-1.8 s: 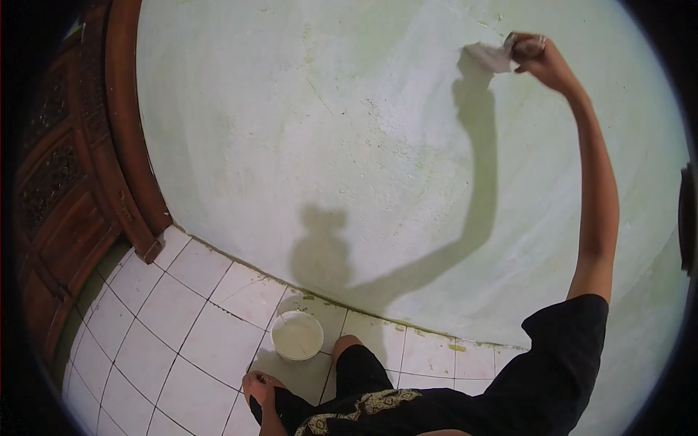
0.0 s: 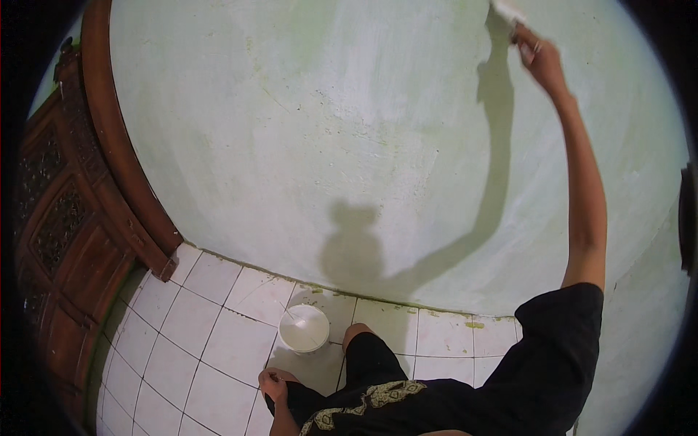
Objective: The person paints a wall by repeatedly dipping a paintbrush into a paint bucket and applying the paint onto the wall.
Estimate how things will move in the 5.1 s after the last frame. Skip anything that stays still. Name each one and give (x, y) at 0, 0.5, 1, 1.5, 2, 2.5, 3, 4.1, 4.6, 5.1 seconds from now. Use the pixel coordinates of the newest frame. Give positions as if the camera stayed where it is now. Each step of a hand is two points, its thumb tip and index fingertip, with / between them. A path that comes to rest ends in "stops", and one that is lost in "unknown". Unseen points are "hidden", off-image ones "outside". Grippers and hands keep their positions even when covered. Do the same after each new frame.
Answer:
white paintbrush: (515, 24) (392, 254) (359, 90) (333, 160) (380, 61) (372, 177) (378, 55) (348, 24) (327, 284) (344, 311)
left hand: (278, 379)/(273, 376) (271, 376)/(273, 379) (277, 380)/(271, 381) (268, 373)/(269, 376) (247, 351)/(252, 352) (230, 328)/(235, 331) (225, 316)/(225, 301) (208, 382)/(212, 382) (225, 384)/(231, 388) (250, 408)/(253, 410)
right hand: (519, 47)/(512, 37) (404, 256)/(401, 254) (364, 91)/(357, 87) (339, 180)/(328, 174) (381, 64)/(372, 57) (382, 184)/(378, 179) (389, 63)/(377, 55) (345, 46)/(329, 36) (329, 278)/(333, 276) (356, 302)/(350, 309)

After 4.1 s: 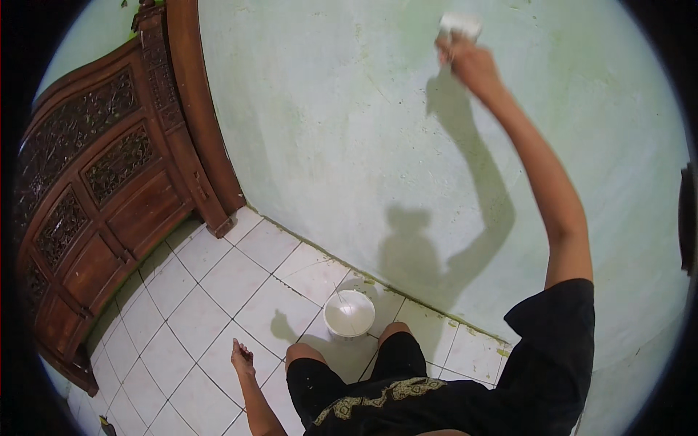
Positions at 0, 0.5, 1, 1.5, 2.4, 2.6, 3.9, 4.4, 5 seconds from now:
white paintbrush: (457, 35) (388, 275) (393, 307) (385, 311) (390, 315) (393, 315) (382, 320) (355, 317) (308, 306)
white paint bucket: (349, 314) (349, 314) (349, 314) (349, 314) (349, 314) (349, 314) (349, 314) (346, 315) (285, 279)
left hand: (236, 341)/(240, 341) (251, 347)/(257, 352) (265, 376)/(268, 378) (259, 366)/(260, 369) (264, 317)/(273, 308) (266, 313)/(280, 301) (296, 337)/(301, 342) (337, 335)/(331, 335) (277, 305)/(271, 304)
right hand: (452, 55)/(439, 42) (392, 270)/(396, 269) (406, 302)/(399, 306) (406, 307)/(397, 312) (415, 311)/(403, 317) (417, 312)/(406, 319) (396, 310)/(394, 314) (356, 321)/(355, 319) (309, 312)/(310, 309)

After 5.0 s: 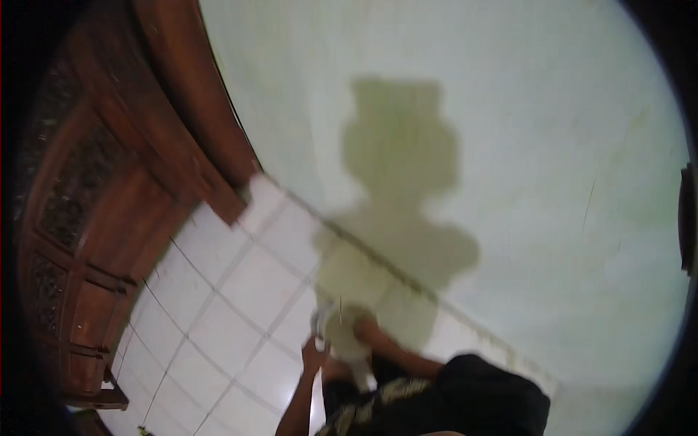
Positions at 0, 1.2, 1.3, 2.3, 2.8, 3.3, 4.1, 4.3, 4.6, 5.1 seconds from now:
white paintbrush: (354, 323) (383, 315) (383, 323) (395, 321) (407, 327) (410, 307) (371, 310) (377, 306) (368, 307) (387, 313)
white paint bucket: (347, 330) (357, 312) (355, 316) (359, 317) (367, 318) stops
left hand: (331, 343)/(321, 339) (339, 313)/(332, 302) (336, 313)/(329, 302) (340, 315)/(335, 312) (350, 317)/(344, 314) (312, 318)/(307, 311) (299, 310)/(296, 305) stops
right hand: (356, 330)/(356, 326) (399, 316)/(395, 315) (400, 320)/(394, 321) (428, 336)/(414, 330) (426, 343)/(418, 336) (432, 324)/(428, 314) (371, 311)/(372, 312) (373, 310)/(373, 308) (366, 311)/(365, 311) (403, 322)/(402, 315)

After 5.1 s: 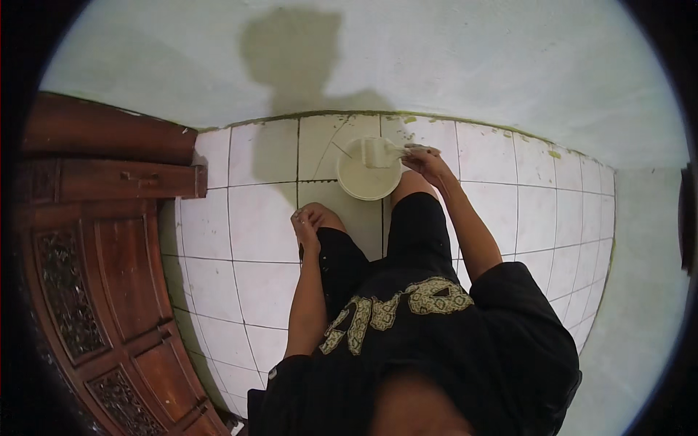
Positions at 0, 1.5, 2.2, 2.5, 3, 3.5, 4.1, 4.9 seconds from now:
white paintbrush: (387, 153) (374, 168) (379, 159) (375, 162) (376, 164) (374, 169) (378, 170) (381, 166)
left hand: (304, 210)/(302, 209) (304, 198)/(312, 199) (303, 207)/(299, 205) (300, 207)/(298, 204) (299, 207)/(297, 204) (295, 210)/(295, 209) (304, 211)/(300, 207) (354, 190)/(353, 192)
right hand: (410, 151)/(405, 146) (375, 172)/(371, 168) (381, 157)/(383, 158) (379, 161)/(383, 163) (379, 164)/(380, 165) (378, 169)/(381, 172) (384, 171)/(383, 172) (391, 165)/(390, 163)

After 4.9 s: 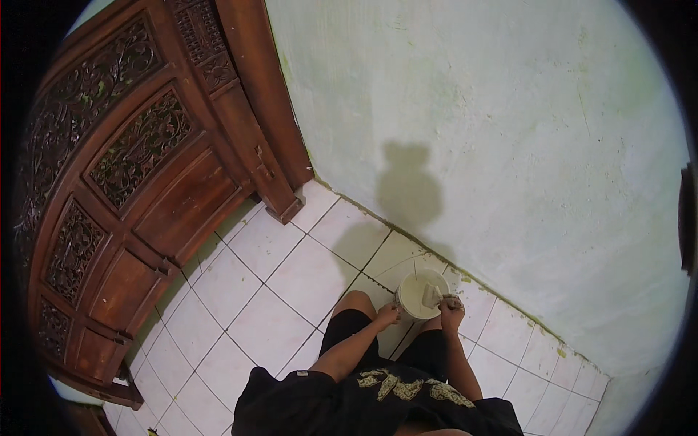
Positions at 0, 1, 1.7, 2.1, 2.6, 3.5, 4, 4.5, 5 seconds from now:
white paintbrush: (436, 298) (432, 286) (350, 224) (338, 213) (328, 157) outside outside (280, 12) outside
white paint bucket: (422, 294) (412, 285) (337, 227) stops
left hand: (402, 304)/(398, 307) (389, 290)/(387, 294) (329, 239)/(326, 237) (313, 234)/(313, 236) (267, 227)/(264, 225) (259, 242)/(253, 237) (281, 246)/(270, 241) (280, 239)/(272, 238) (280, 241)/(274, 242)
right hand: (443, 300)/(444, 298) (446, 288)/(446, 285) (365, 223)/(364, 224) (349, 215)/(350, 214) (346, 157)/(343, 155) outside outside (282, 8)/(278, 9) outside

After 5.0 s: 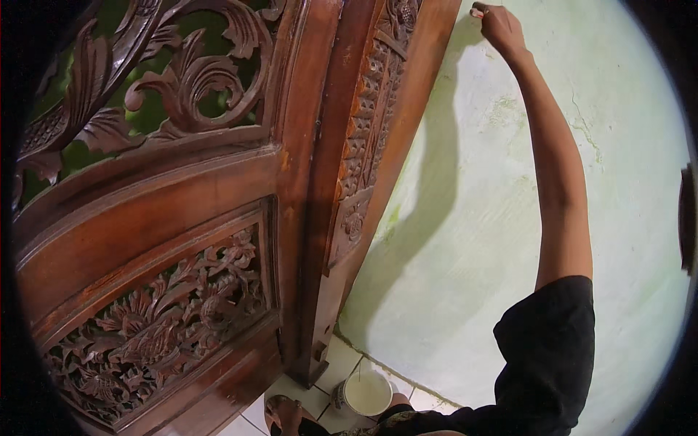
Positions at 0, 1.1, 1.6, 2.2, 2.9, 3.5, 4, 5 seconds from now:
white paintbrush: (478, 12) (465, 54) outside (463, 69) (468, 48) (451, 85) (460, 61) (426, 161)
left hand: (301, 406)/(288, 404) (299, 392)/(288, 389) (306, 374)/(294, 370) (305, 377)/(292, 373) (305, 382)/(292, 379) (305, 391)/(291, 388) (299, 402)/(284, 399) (295, 403)/(285, 400)
right hand: (476, 13)/(478, 13) (472, 62)/(464, 57) outside (472, 76)/(471, 74) (481, 47)/(476, 47) (459, 106)/(445, 100) (468, 52)/(465, 51) (429, 159)/(428, 156)

